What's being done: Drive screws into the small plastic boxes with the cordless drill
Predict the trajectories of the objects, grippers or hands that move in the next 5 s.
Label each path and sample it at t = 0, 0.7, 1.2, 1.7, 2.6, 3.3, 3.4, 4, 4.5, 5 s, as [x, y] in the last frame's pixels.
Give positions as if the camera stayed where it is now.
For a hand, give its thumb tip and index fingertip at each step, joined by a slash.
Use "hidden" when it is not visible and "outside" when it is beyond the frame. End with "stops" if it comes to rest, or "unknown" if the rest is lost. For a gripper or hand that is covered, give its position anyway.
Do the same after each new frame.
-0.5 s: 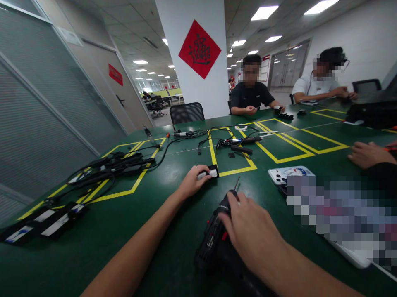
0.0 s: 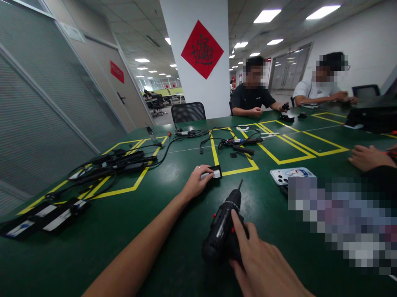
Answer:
black and red cordless drill: [223, 226] [288, 206] [257, 208] [257, 202] [250, 203] [250, 201] stops
right hand: [242, 258]/[232, 212] [265, 224]/[263, 219] [251, 225]/[252, 240] [250, 221]/[255, 240] [246, 224]/[239, 223] [245, 222]/[243, 228] [244, 224]/[240, 225] [245, 219]/[239, 211] [245, 222]/[239, 222] [245, 222]/[236, 212]

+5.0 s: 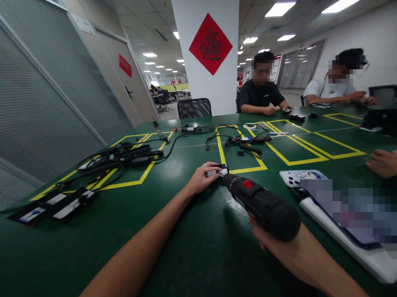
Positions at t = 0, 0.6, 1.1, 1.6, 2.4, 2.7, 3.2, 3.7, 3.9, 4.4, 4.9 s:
black and red cordless drill: [258, 202] [259, 200] [251, 199] [253, 197] [251, 198] [252, 198] [257, 194] stops
left hand: [219, 175]/[223, 171] [218, 175]/[220, 165] [215, 174]/[216, 165] [215, 174]/[218, 167] [216, 174]/[219, 171] stops
right hand: [258, 225]/[248, 213] [257, 223]/[249, 216] [252, 222]/[245, 218] [253, 220]/[244, 216] [253, 222]/[245, 213] [252, 221]/[244, 219] [252, 214]/[250, 215] [251, 217]/[250, 220] [251, 214]/[255, 227] [252, 215]/[250, 219] [252, 216]/[249, 222]

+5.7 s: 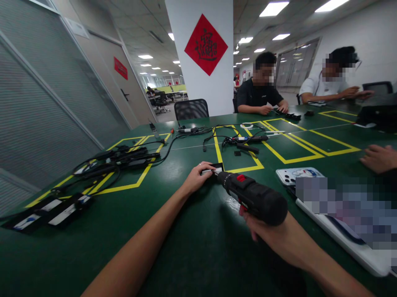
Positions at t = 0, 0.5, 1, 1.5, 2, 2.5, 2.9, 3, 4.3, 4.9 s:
right hand: [245, 215]/[243, 213] [246, 213]/[246, 213] [250, 214]/[250, 223] [250, 219]/[250, 226] [249, 220]/[260, 242] [246, 219]/[257, 239] [245, 217]/[254, 235] [245, 217]/[255, 238] [250, 224]/[241, 223] [251, 225]/[240, 205]

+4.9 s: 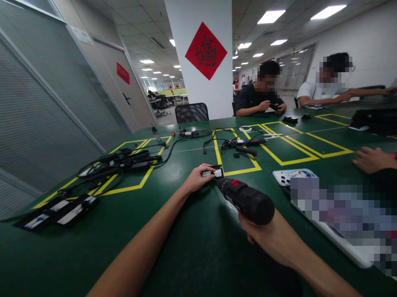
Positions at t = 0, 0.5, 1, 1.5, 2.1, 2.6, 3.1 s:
right hand: [247, 221]/[237, 203] [244, 221]/[236, 205] [245, 221]/[240, 192] [244, 221]/[240, 191] [245, 222]/[240, 192] [244, 222]/[239, 193] [247, 219]/[238, 198]

